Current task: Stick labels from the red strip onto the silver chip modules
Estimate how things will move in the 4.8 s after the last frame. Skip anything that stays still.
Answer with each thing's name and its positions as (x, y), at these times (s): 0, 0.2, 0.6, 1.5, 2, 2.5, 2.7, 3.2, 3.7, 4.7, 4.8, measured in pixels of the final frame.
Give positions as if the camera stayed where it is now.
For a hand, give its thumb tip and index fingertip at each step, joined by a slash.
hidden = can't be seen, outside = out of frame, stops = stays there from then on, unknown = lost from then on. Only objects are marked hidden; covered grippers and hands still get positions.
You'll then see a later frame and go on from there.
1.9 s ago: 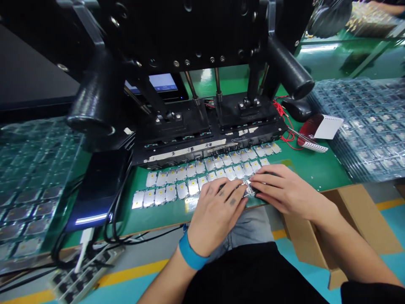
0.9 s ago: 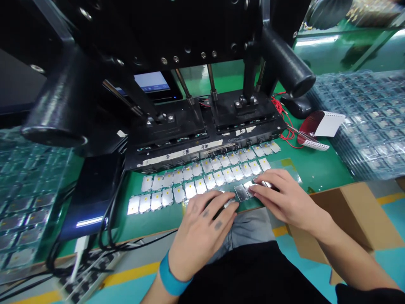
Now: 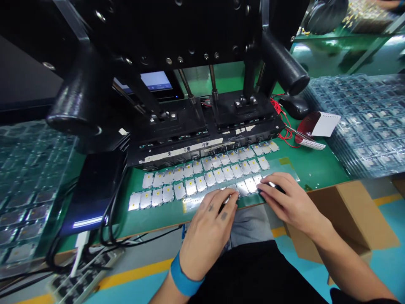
metal tweezers: (305, 136) (305, 136) (305, 136) (308, 134) (304, 132) (313, 134) (319, 136) (314, 138) stops
silver chip module: (258, 181) (259, 181) (266, 180) (266, 180) (266, 180) (266, 180) (266, 180) hidden hidden hidden hidden
left hand: (231, 207)/(239, 194) (231, 206)/(239, 193) (229, 205)/(239, 192) (227, 207)/(240, 198) (227, 209)/(238, 200) (238, 216)/(247, 207) (280, 219)/(283, 202) (294, 210)/(289, 183) stops
right hand: (264, 194)/(258, 187) (271, 192)/(262, 184) (272, 186)/(265, 180) (317, 136)/(306, 134) (307, 134)/(306, 134) unknown

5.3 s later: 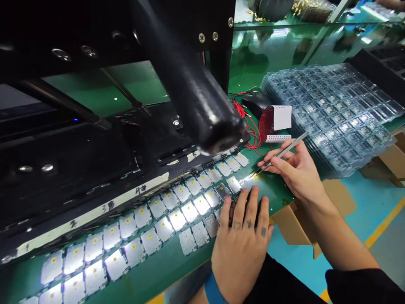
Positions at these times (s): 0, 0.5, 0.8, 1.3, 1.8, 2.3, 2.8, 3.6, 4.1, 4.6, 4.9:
metal tweezers: (282, 153) (281, 154) (283, 152) (283, 154) (284, 155) (283, 155) (284, 155) (285, 153) (260, 166) stops
right hand: (271, 158)/(282, 149) (261, 158)/(278, 152) (262, 158)/(279, 152) (262, 161)/(281, 155) (262, 160)/(281, 155) (262, 161)/(280, 156) (266, 158)/(284, 153) (266, 159)/(282, 150) (244, 175)/(257, 164) stops

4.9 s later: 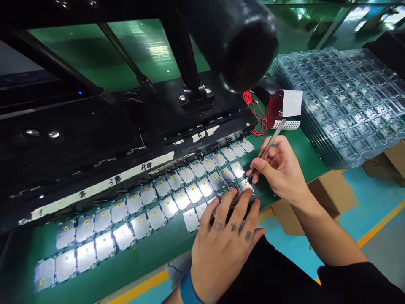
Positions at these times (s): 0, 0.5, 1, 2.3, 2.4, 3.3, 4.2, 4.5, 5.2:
metal tweezers: (266, 150) (265, 150) (266, 151) (291, 139) (291, 139) (292, 141) (270, 159) (262, 160) (261, 158)
left hand: (263, 226)/(259, 202) (262, 225)/(259, 201) (262, 224)/(259, 201) (282, 215)/(271, 188) (281, 216)/(272, 188) (280, 213)/(272, 187) (248, 231)/(248, 213) (251, 227)/(248, 208) (251, 227)/(247, 207)
right hand: (250, 159)/(262, 150) (248, 159)/(261, 151) (249, 160)/(262, 150) (270, 146)/(288, 140) (270, 146)/(288, 140) (276, 143)/(293, 138) (249, 164)/(272, 153) (242, 165)/(263, 156) (241, 167)/(262, 156)

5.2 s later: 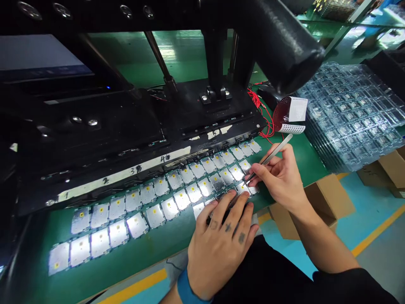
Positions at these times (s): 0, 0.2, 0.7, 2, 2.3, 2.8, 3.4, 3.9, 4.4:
metal tweezers: (269, 158) (269, 159) (302, 141) (298, 142) (298, 142) (297, 143) stops
left hand: (257, 223)/(253, 204) (257, 223)/(253, 205) (266, 227)/(263, 205) (285, 215)/(277, 186) (284, 213)/(276, 185) (283, 213)/(277, 185) (284, 212)/(277, 185) (282, 212)/(277, 184) (286, 216)/(284, 194)
right hand: (251, 165)/(269, 156) (251, 165)/(269, 157) (288, 145)/(304, 138) (278, 149)/(296, 142) (279, 148)/(297, 142) (277, 151)/(295, 144) (279, 150)/(298, 142) (279, 148)/(296, 141) (280, 146)/(298, 140)

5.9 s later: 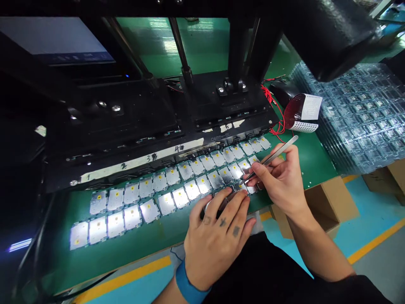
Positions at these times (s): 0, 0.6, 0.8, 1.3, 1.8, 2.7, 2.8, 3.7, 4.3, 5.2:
metal tweezers: (270, 159) (273, 159) (289, 158) (311, 133) (307, 137) (307, 137) (307, 137) (310, 138) (307, 139) (312, 137)
left hand: (252, 215)/(250, 198) (252, 216)/(249, 199) (252, 216)/(249, 199) (287, 223)/(282, 195) (296, 214)/(287, 179) stops
right hand: (250, 163)/(272, 156) (254, 163)/(276, 157) (281, 159)/(300, 149) (303, 134)/(307, 132) (289, 141)/(301, 138) (285, 143)/(297, 140) (286, 143)/(297, 140) (287, 143)/(300, 140) (287, 145)/(299, 142) (290, 143)/(306, 140)

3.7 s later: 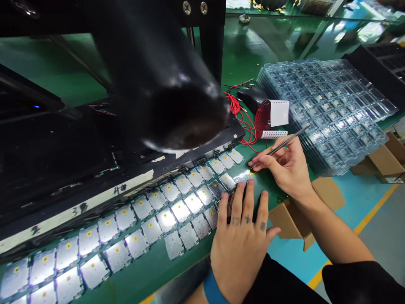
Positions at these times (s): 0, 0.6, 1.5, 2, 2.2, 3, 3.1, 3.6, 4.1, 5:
metal tweezers: (280, 147) (278, 149) (280, 147) (273, 165) (237, 184) (221, 185) (221, 185) (221, 184) (222, 183) (299, 167)
left hand: (279, 227)/(266, 191) (280, 227)/(266, 192) (278, 225)/(266, 191) (250, 266)/(255, 246) (209, 259)/(214, 241) (213, 250)/(212, 230) (213, 251)/(212, 230) (213, 250)/(212, 231) (214, 250)/(213, 230) (215, 267)/(215, 239)
right hand: (258, 155)/(271, 150) (258, 157)/(271, 152) (259, 156)/(276, 150) (248, 175)/(270, 165) (211, 199)/(239, 183) (198, 200)/(224, 183) (198, 200)/(224, 182) (198, 201)/(224, 182) (199, 202)/(222, 184) (272, 177)/(280, 165)

